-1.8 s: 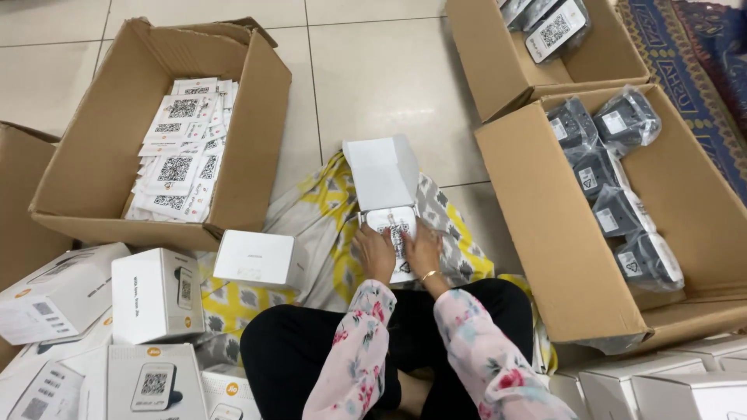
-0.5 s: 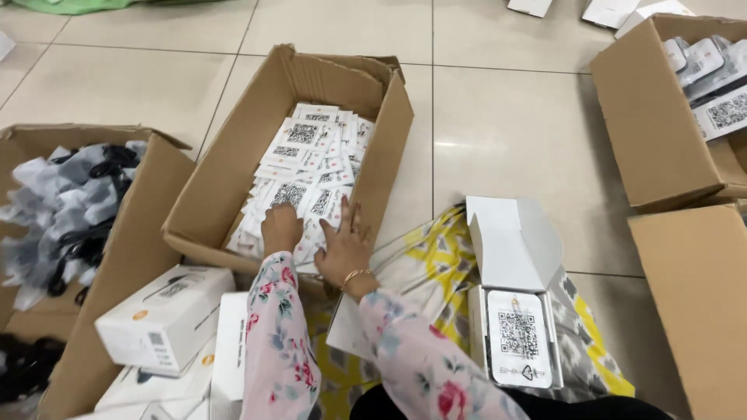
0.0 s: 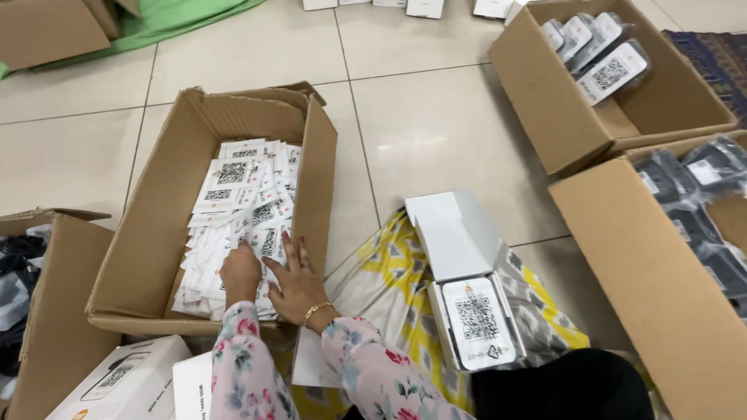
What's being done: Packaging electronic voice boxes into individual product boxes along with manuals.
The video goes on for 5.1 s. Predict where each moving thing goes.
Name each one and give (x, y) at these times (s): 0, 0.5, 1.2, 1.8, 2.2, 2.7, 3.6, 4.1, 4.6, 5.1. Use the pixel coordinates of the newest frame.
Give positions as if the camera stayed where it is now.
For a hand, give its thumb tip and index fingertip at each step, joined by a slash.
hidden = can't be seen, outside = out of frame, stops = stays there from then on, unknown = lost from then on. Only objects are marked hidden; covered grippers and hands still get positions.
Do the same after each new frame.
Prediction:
white JioVoiceBox product box: (467, 294) (467, 294) (459, 294) (476, 314) (472, 313) (468, 306) (456, 316) (463, 300) (442, 334) outside
white QR code manual card: (237, 237) (434, 271) (471, 322) (487, 357) (487, 357) hidden hidden hidden hidden hidden
left hand: (247, 256)/(240, 251) (420, 307)/(402, 281) (430, 259)/(417, 246) (464, 341)/(449, 322) (464, 343)/(449, 326) (432, 357)/(425, 344) (461, 357)/(426, 341) (451, 310)/(428, 301) (442, 350)/(430, 347) outside/(646, 408)
right hand: (270, 287)/(265, 260) (501, 337)/(497, 324) (463, 348)/(481, 313) (478, 337)/(499, 318) (490, 316)/(491, 314) (526, 312)/(515, 297) (487, 330)/(483, 332) (487, 303)/(487, 292) (467, 350)/(471, 340) outside

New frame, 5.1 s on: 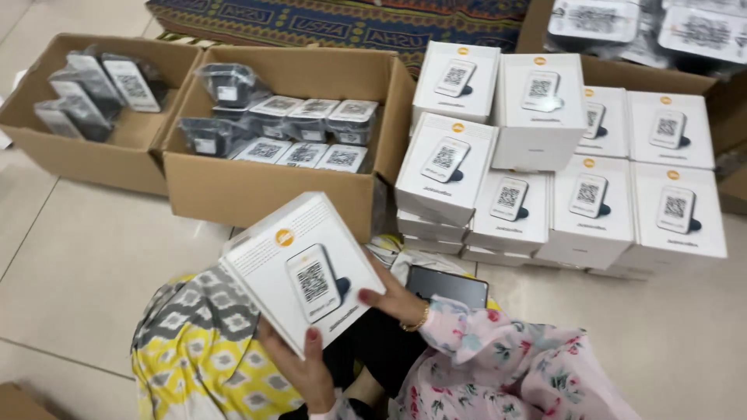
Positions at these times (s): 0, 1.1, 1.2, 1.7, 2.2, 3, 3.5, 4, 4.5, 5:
white JioVoiceBox product box: (303, 274) (543, 214) (526, 216) hidden hidden hidden hidden hidden hidden hidden
white JioVoiceBox product box: outside outside outside outside outside (223, 381) (224, 350) (225, 377) (194, 399) (190, 389)
left hand: (312, 329)/(268, 314) (505, 278)/(487, 242) (464, 290)/(447, 261) outside outside outside outside outside (240, 385)/(231, 383) (235, 370)/(218, 365)
right hand: (364, 294)/(361, 249) (582, 241)/(612, 235) (559, 244)/(602, 233) outside (196, 400)/outside (196, 344)/(198, 345) (250, 327)/(252, 326) (255, 365)/(256, 367) (196, 374)/(200, 402) (117, 363)/(118, 363)

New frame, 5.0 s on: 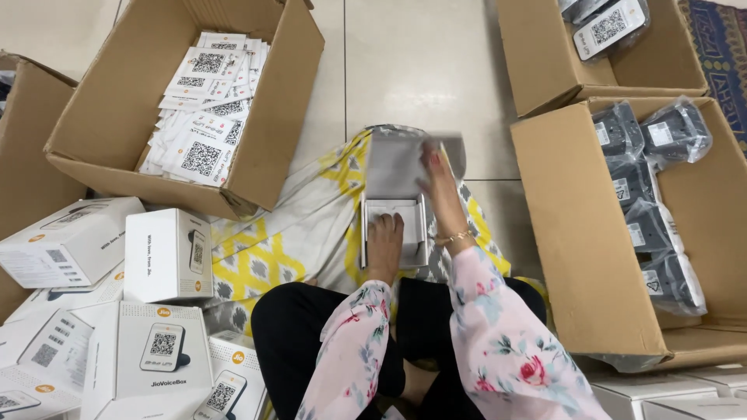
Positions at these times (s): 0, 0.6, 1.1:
white JioVoiceBox product box: (397, 216) (399, 208) (430, 202)
left hand: (395, 233)/(395, 217) (399, 241)/(403, 214) (568, 238)/(569, 219)
right hand: (438, 164)/(423, 157) (409, 239)/(432, 212) (618, 233)/(615, 221)

